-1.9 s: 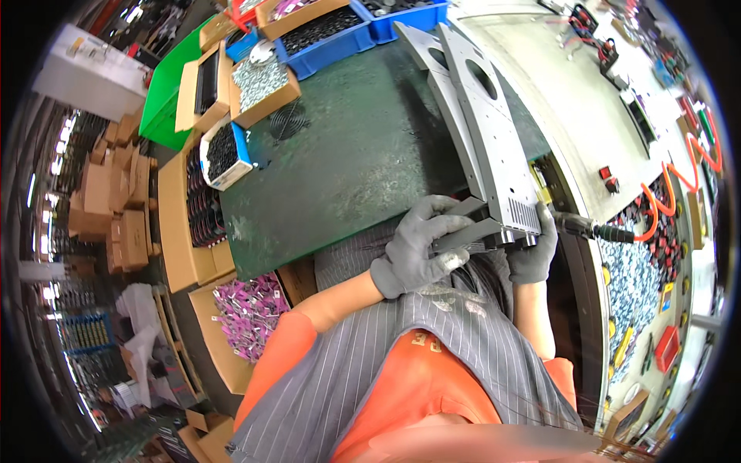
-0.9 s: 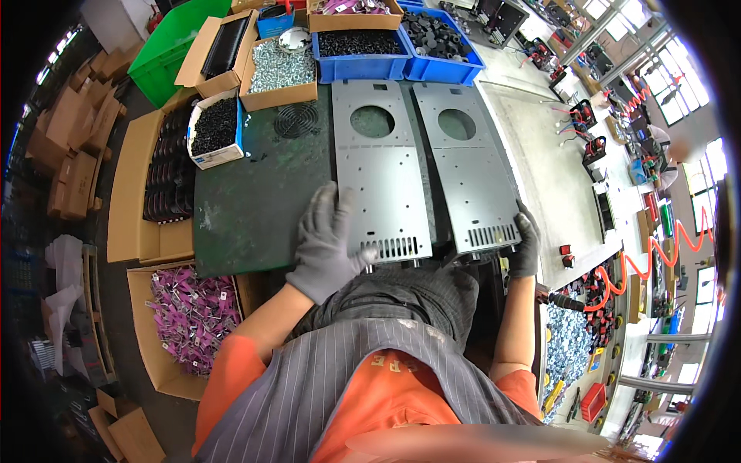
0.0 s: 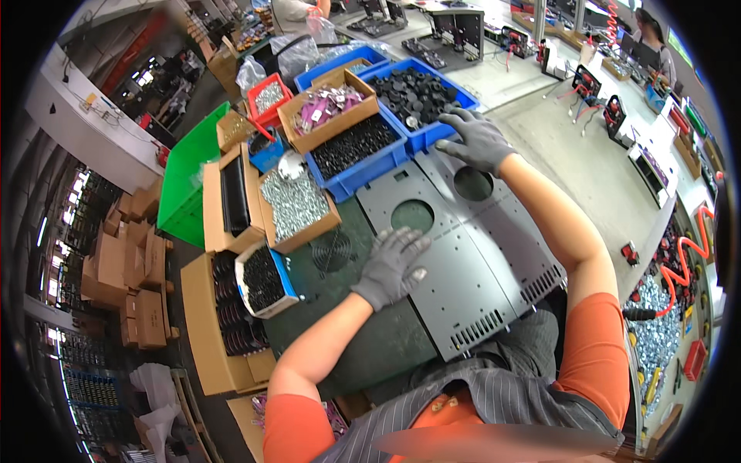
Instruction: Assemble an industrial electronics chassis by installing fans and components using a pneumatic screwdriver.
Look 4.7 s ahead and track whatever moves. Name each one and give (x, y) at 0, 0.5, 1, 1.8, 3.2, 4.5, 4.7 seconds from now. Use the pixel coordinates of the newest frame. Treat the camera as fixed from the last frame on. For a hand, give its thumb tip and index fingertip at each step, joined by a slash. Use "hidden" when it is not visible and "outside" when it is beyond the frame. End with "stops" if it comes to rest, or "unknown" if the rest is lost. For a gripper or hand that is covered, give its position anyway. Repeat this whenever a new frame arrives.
left hand: (427, 274)/(428, 240) (430, 272)/(431, 240) (426, 272)/(430, 241) (425, 271)/(430, 240) (455, 273)/(462, 239) (444, 282)/(444, 263) (441, 281)/(438, 261)
right hand: (444, 146)/(447, 117) (424, 115)/(424, 87) (421, 120)/(422, 97) (429, 93)/(426, 89) (515, 277)/(524, 239) (502, 287)/(497, 268) (510, 298)/(500, 278)

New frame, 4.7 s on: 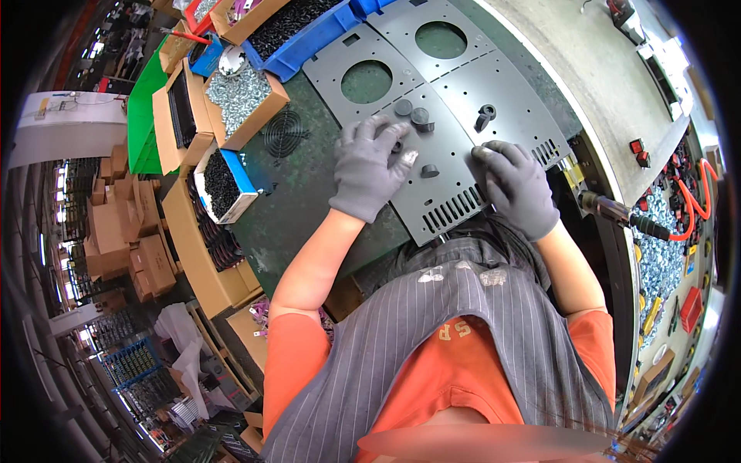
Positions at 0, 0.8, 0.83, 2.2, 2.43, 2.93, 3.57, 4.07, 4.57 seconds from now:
pneumatic screwdriver: (615, 211) (615, 211) (615, 211) (615, 211) (615, 211) (615, 211) (604, 200) (611, 204) (676, 252)
handful of silver screws: hidden hidden hidden hidden hidden hidden (235, 97) (228, 98) (257, 118)
black rubber foot: (403, 108) (403, 108) (403, 108) (407, 123) stops
left hand: (414, 152)/(407, 129) (430, 177)/(439, 161) (424, 169)/(432, 152) (415, 127)/(414, 116) (348, 99)/(345, 89) (268, 90)/(256, 79) (224, 93)/(232, 88) (224, 89)/(225, 80) (248, 95)/(255, 88)
right hand: (500, 175)/(485, 148) (448, 141)/(448, 118) (444, 139)/(446, 117) outside outside (575, 228)/(572, 229) (604, 211)/(609, 192) (599, 206)/(607, 186) (694, 264)/(692, 181)

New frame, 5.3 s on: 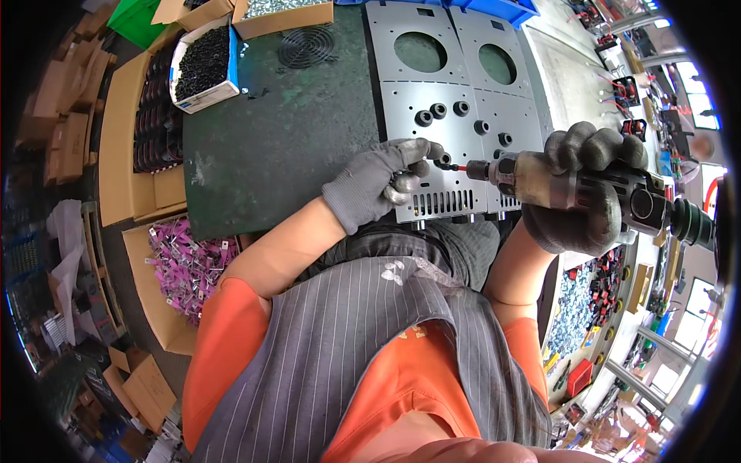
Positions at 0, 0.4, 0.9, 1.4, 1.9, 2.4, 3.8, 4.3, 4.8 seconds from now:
pneumatic screwdriver: (585, 191) (583, 196) (589, 184) (566, 216) (471, 219) (401, 205) (593, 198) (606, 218) (614, 237)
handful of silver screws: (405, 176) (415, 189) (424, 189) (401, 169) hidden hidden (411, 182) (428, 204) hidden
black rubber foot: (443, 160) (438, 160) (431, 161) (423, 161) (414, 213) (414, 208) stops
left hand: (423, 144)/(436, 155) (432, 158)/(450, 168) (441, 139)/(461, 163) (430, 177)/(427, 153) (418, 222)/(416, 198) (421, 215)/(419, 190) (423, 147)/(441, 151) (455, 170)/(472, 178) (481, 181)/(481, 161)
right hand: (611, 207)/(639, 141) (607, 218)/(637, 152) (624, 193)/(607, 155) (589, 217)/(577, 168) (486, 212)/(498, 170) (450, 210)/(461, 173) (597, 208)/(592, 163) (606, 227)/(601, 194) (603, 227)/(602, 198)

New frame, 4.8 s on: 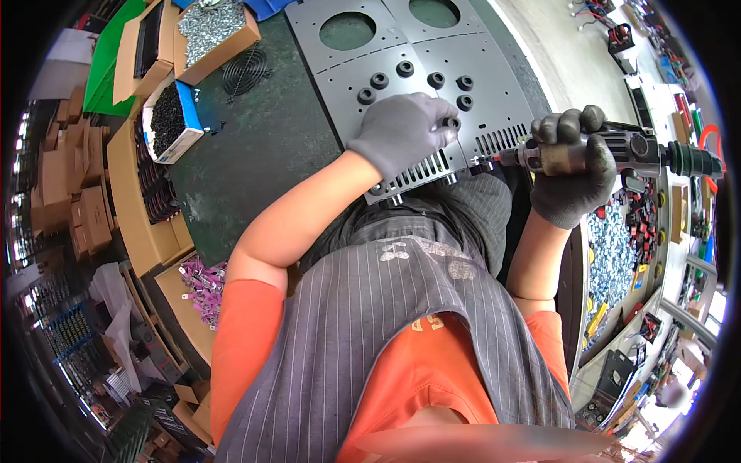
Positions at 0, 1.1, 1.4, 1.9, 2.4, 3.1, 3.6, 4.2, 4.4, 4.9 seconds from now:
pneumatic screwdriver: (593, 155) (546, 118) (597, 156) (603, 154) (608, 157) (555, 110) (601, 138) (605, 151) (606, 140) (633, 156)
handful of silver screws: hidden (378, 123) (412, 159) (432, 174) hidden hidden (383, 125) (418, 163) (435, 157) hidden
black rubber foot: (452, 124) (451, 160) stops
black rubber foot: (464, 103) (464, 103) (464, 103) (464, 103) (472, 136) (476, 149) stops
black rubber foot: (464, 83) (464, 83) (464, 83) (464, 83) (464, 83) (464, 83) (464, 83) (464, 83) (464, 83) (512, 113)
left hand: (453, 138)/(450, 117) (391, 92)/(403, 86) (423, 123)/(444, 126) (456, 137)/(477, 148) (473, 144)/(471, 126) (471, 154)/(467, 136) (393, 93)/(402, 80) (430, 127)/(453, 129) (453, 123)/(475, 138) (515, 125)/(513, 107)
right hand: (600, 149)/(589, 114) (498, 134)/(510, 96) (609, 169)/(602, 125) (630, 157)/(615, 119) (601, 152)/(600, 121) (521, 126)/(514, 93) (584, 140)/(582, 94) (618, 173)/(602, 127) (629, 143)/(608, 102) (634, 147)/(631, 123)

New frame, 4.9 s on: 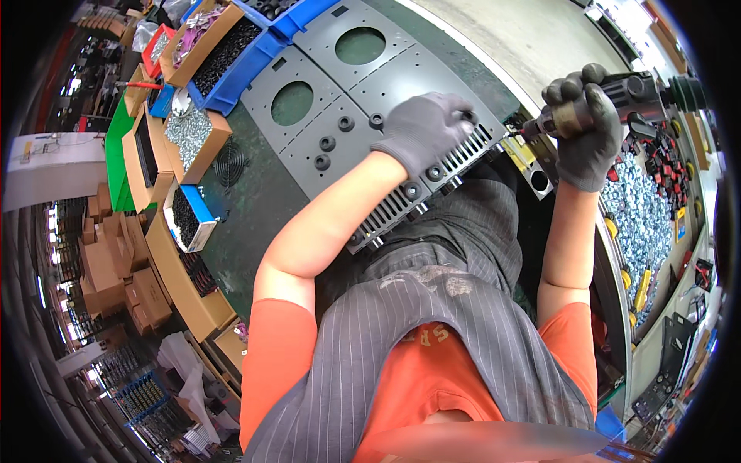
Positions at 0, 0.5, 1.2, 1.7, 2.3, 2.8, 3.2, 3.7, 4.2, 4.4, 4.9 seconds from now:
pneumatic screwdriver: (602, 106) (549, 66) (578, 73) (579, 218) (561, 73) outside outside outside (460, 94) (450, 119) (460, 143)
handful of silver screws: hidden hidden (357, 178) (394, 221) hidden hidden hidden (326, 135) (353, 183) (357, 193) (369, 192)
black rubber foot: (465, 117) (494, 126) (490, 131) (490, 131) (490, 131) (490, 131) (490, 131) (490, 131) hidden hidden hidden
black rubber foot: (376, 120) (376, 120) (376, 120) (376, 120) (379, 120) (416, 55) (421, 54) (414, 54) stops
left hand: (474, 127)/(470, 108) (495, 140)/(488, 128) (361, 147)/(381, 138) (395, 186)/(426, 173) (389, 133)/(380, 114) (427, 62)/(421, 54) (425, 64)/(421, 58) (325, 103)/(349, 100) (350, 153)/(373, 142) (353, 160)/(377, 148) (366, 155)/(389, 142)
right hand: (598, 96)/(587, 67) (514, 75)/(512, 53) (552, 74)/(541, 43) (582, 233)/(576, 154) (570, 66)/(538, 32) outside outside outside (463, 96)/(430, 45) (457, 119)/(422, 58) (461, 150)/(448, 92)

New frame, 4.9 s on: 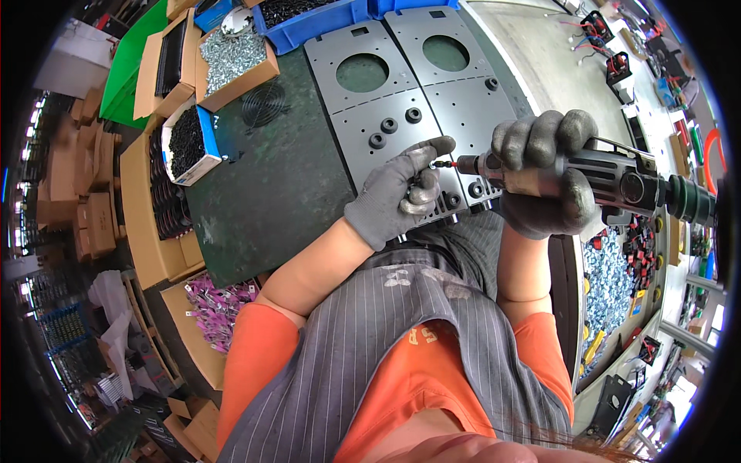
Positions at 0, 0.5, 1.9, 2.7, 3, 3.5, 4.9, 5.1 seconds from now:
pneumatic screwdriver: (573, 179) (583, 130) (457, 12) (566, 171) (571, 150) (532, 80) (485, 23) (527, 97)
handful of silver screws: (415, 185) hidden (347, 131) (401, 192) (398, 182) hidden (339, 168) (367, 177)
black rubber foot: (413, 115) (412, 114) (438, 93) stops
black rubber foot: (389, 125) (389, 125) (389, 125) (389, 125) (389, 125) (410, 97) stops
left hand: (427, 150)/(450, 148) (413, 123)/(409, 103) (359, 102)/(374, 95) (405, 153)/(429, 177) (422, 161)/(428, 171) (411, 101)/(407, 94) (344, 137)/(355, 126) (367, 144)/(385, 141)
right hand: (580, 185)/(574, 141) (593, 125)/(578, 94) (426, 27)/(428, 18) (556, 182)/(551, 125) (582, 152)/(568, 113) (520, 71)/(513, 53) (462, 25)/(451, 8) (534, 94)/(514, 48)

